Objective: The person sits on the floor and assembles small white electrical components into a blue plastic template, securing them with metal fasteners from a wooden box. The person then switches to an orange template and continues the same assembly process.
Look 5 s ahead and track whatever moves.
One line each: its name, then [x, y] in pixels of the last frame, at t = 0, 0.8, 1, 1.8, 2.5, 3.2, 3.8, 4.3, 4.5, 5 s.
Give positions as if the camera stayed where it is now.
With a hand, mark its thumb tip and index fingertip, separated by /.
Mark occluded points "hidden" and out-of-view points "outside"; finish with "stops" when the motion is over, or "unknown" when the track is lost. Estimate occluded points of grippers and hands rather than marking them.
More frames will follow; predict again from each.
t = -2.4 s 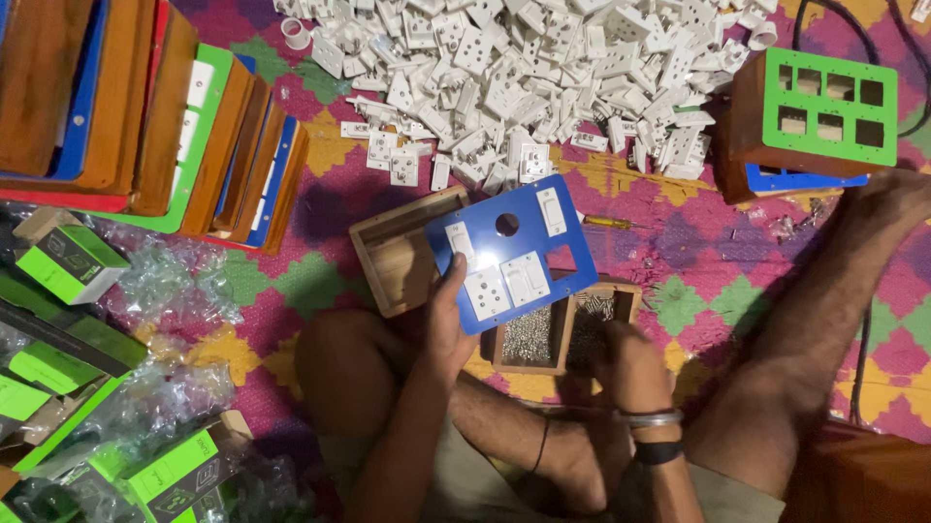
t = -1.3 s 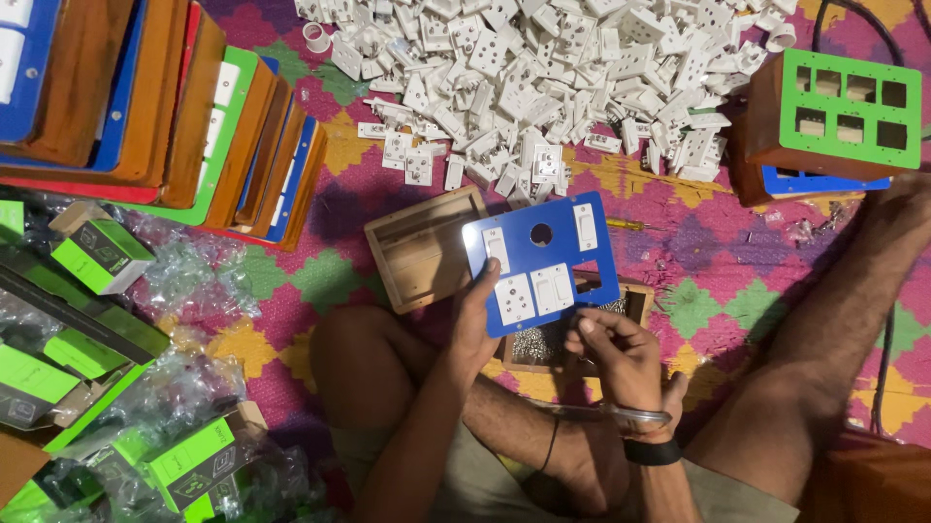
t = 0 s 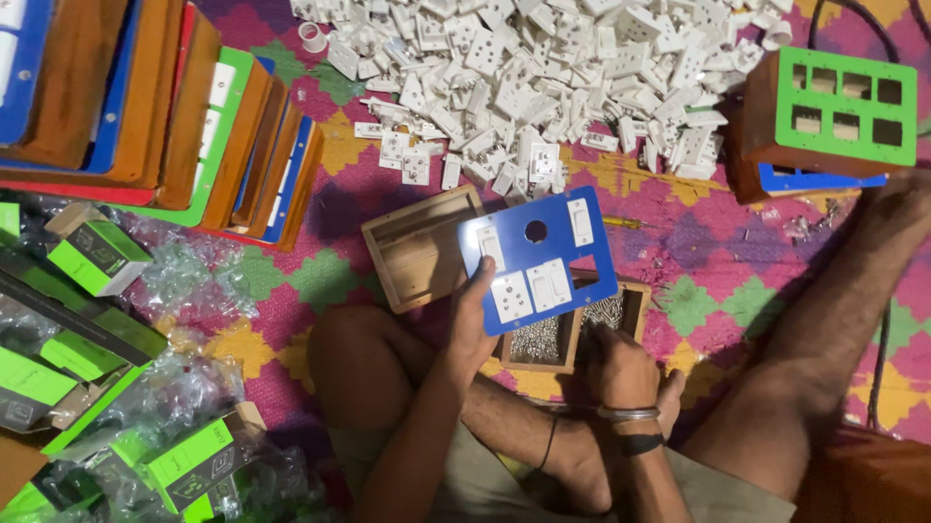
blue plastic switch plate with white components: [537, 260] [565, 282] [570, 285] [555, 271] [576, 287] stops
left hand: [487, 262]/[500, 244] [520, 278]/[529, 263] [528, 282]/[538, 268] [508, 269]/[517, 254] [540, 280]/[548, 270] stops
right hand: [594, 340]/[597, 331] [592, 298]/[592, 293] [592, 303]/[591, 302] [590, 353]/[596, 350] [605, 322]/[599, 315] [587, 308]/[589, 300] [578, 317]/[580, 305] [587, 311]/[585, 304] stops

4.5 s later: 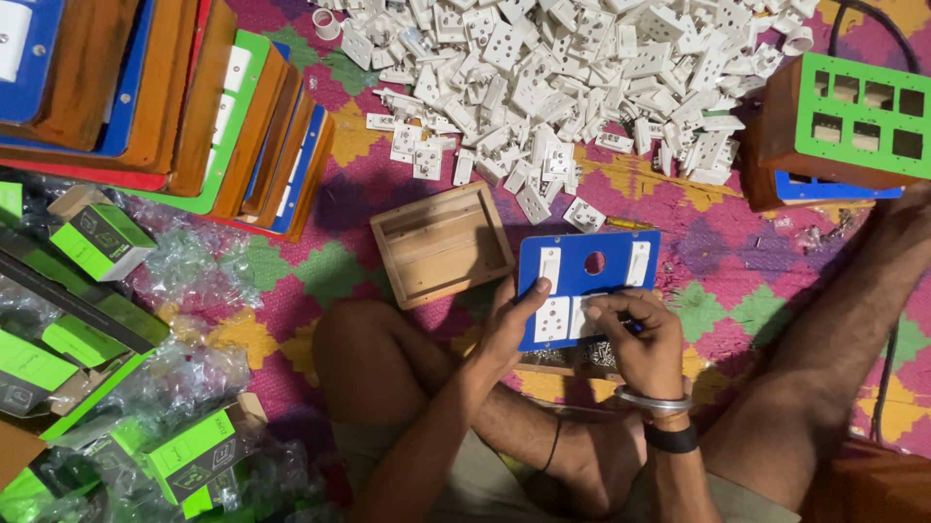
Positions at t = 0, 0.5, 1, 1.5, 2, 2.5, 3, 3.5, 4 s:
blue plastic switch plate with white components: [586, 289] [588, 294] [588, 293] [585, 296] [574, 312] [542, 332] [543, 339] [533, 335] [536, 331]
left hand: [546, 282]/[556, 266] [546, 286]/[556, 269] [548, 288]/[558, 272] [540, 285]/[550, 268] [521, 295]/[537, 279] [523, 338]/[492, 290] [534, 346]/[492, 296] [536, 353]/[520, 318] [525, 337]/[486, 301]
right hand: [593, 311]/[594, 303] [592, 313]/[591, 307] [589, 312]/[589, 311] [584, 309]/[590, 311] [640, 332]/[648, 310] [603, 353]/[602, 337] [602, 353]/[601, 337] [585, 333]/[581, 317] [589, 338]/[584, 324]

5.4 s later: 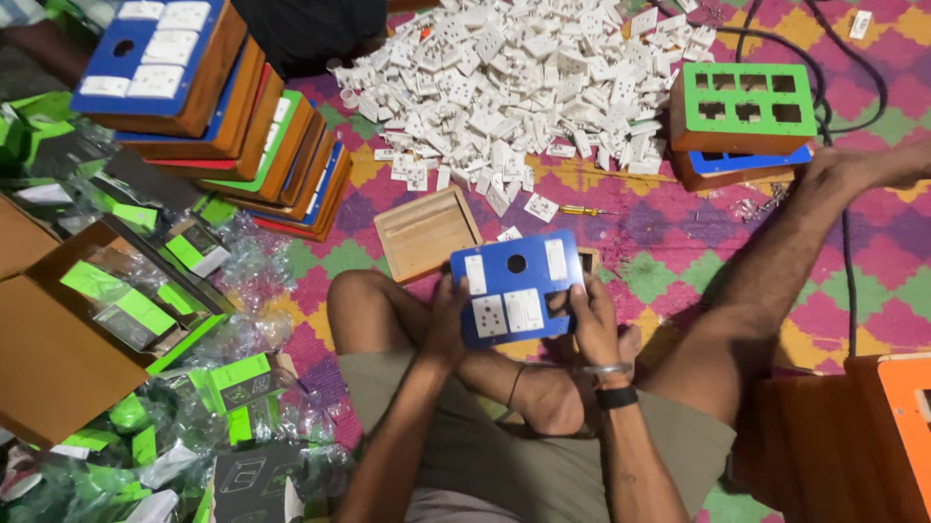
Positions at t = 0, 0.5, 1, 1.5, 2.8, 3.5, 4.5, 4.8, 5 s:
blue plastic switch plate with white components: [518, 288] [501, 253] [513, 265] [507, 261] [533, 267] [545, 294] [458, 280] [438, 271] [457, 270]
left hand: [465, 279]/[471, 268] [438, 263]/[461, 247] [454, 268]/[479, 252] [449, 264]/[472, 248] [468, 271]/[497, 258] [536, 366]/[550, 294] [408, 302]/[429, 278] [392, 297]/[412, 269] [411, 294]/[431, 274]
right hand: [574, 286]/[564, 280] [558, 305]/[557, 287] [567, 300]/[567, 279] [589, 291]/[590, 286] [584, 283]/[583, 285] [593, 275]/[598, 287] [539, 310]/[544, 300] [494, 321]/[501, 315] [508, 317]/[513, 310]

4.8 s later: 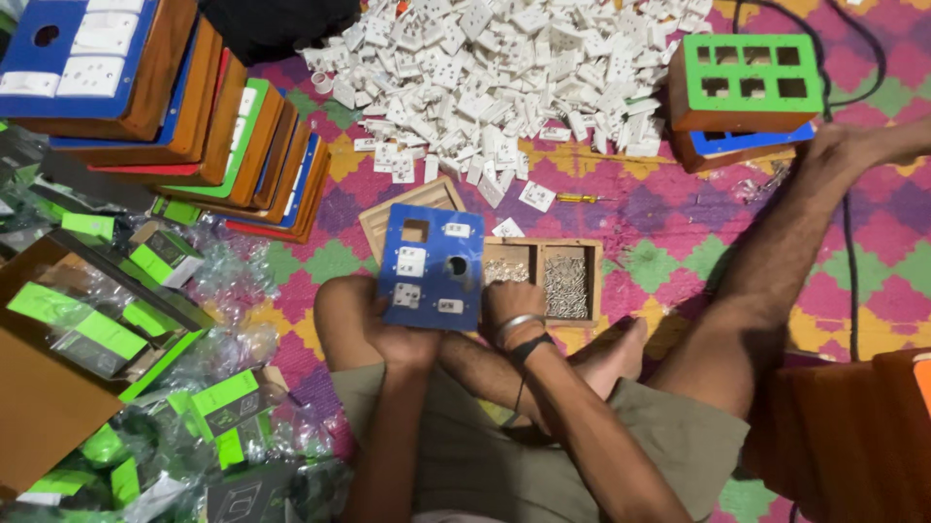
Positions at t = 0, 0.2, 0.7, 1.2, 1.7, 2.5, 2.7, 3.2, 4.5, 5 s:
blue plastic switch plate with white components: [431, 267] [451, 265] [487, 268] [503, 279] [504, 279] [498, 276] [499, 276] [450, 265] [500, 277] [495, 274]
left hand: [384, 298]/[403, 267] [404, 293]/[424, 270] [440, 288]/[467, 266] [462, 297]/[491, 274] [463, 299]/[492, 276] [454, 293]/[481, 268] [455, 289]/[482, 268] [410, 286]/[421, 268] [461, 293]/[493, 275] [457, 283]/[477, 270]
right hand: [492, 315]/[499, 309] [505, 310]/[510, 302] [536, 272]/[536, 268] [514, 271]/[511, 272] [509, 272]/[515, 271] [520, 286]/[506, 277] [524, 289]/[508, 280] [527, 304]/[530, 293] [507, 282]/[505, 283] [490, 279]/[500, 283]

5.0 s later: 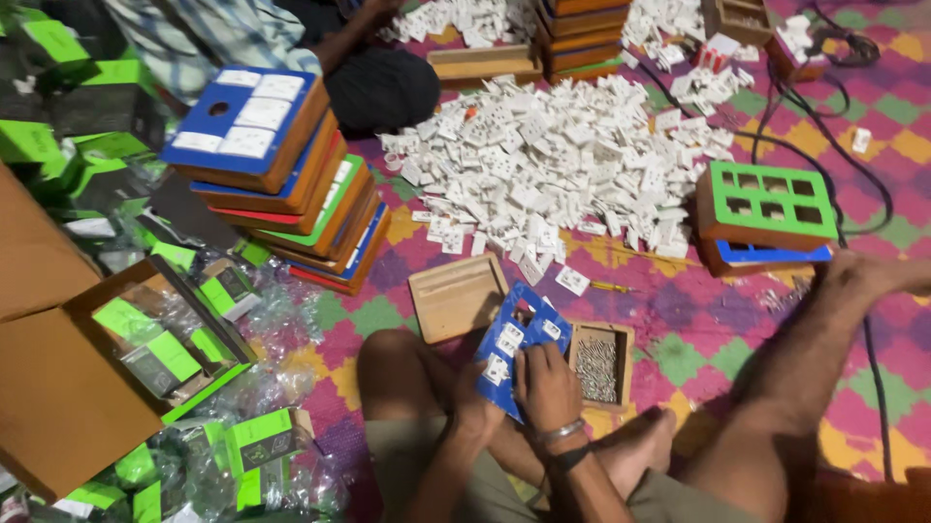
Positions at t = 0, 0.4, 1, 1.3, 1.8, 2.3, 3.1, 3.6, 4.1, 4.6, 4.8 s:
blue plastic switch plate with white components: [521, 350] [515, 350] [513, 346] [512, 345] [486, 349] [489, 342] [494, 337] [496, 334] [521, 343] [541, 372] [541, 372]
small yellow screwdriver: [612, 286] [612, 286] [612, 286] [612, 286] [614, 296] [604, 319] hidden hidden hidden hidden hidden
left hand: [483, 354]/[504, 344] [474, 354]/[492, 345] [475, 355]/[493, 345] [472, 356]/[496, 347] [443, 355]/[460, 337] [470, 348]/[490, 337] [471, 344]/[491, 327] [453, 348]/[469, 333] [476, 357]/[506, 340] [511, 386]/[537, 370] [512, 388]/[540, 373]
right hand: [519, 353]/[527, 359] [534, 368]/[521, 359] [533, 373]/[523, 355] [528, 374]/[514, 364] [632, 302]/[632, 298] [616, 315]/[626, 324] [593, 313]/[590, 312] [549, 369]/[553, 373] [565, 357]/[565, 352] [552, 349]/[549, 344] [553, 350]/[550, 345]

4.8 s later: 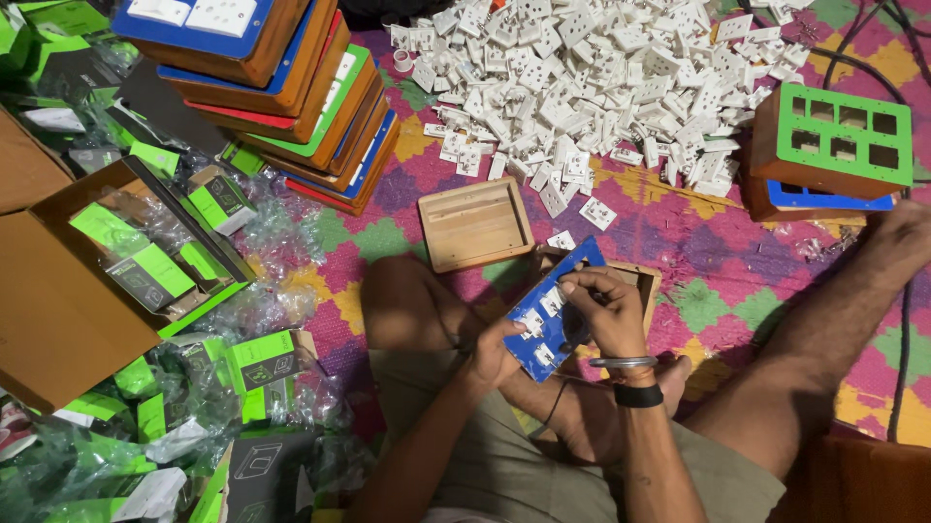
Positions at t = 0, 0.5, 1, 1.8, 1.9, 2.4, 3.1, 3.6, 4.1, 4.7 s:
blue plastic switch plate with white components: [551, 308] [553, 309] [556, 315] [499, 275] [504, 275] [535, 290] [545, 300] [555, 308] stops
left hand: [520, 322]/[549, 309] [524, 324]/[551, 313] [529, 328]/[555, 317] [452, 288]/[470, 273] [457, 289]/[476, 273] [490, 297]/[522, 282] [508, 305]/[533, 286] [522, 312]/[546, 295] [526, 317]/[551, 309] [532, 320]/[554, 305]
right hand: [567, 288]/[564, 282] [562, 284]/[569, 283] [579, 280]/[593, 286] [535, 328]/[549, 325] [537, 321]/[548, 317] [604, 288]/[605, 293] [562, 297]/[567, 290] [558, 303]/[560, 291] [560, 304]/[559, 293] [562, 289]/[577, 288]

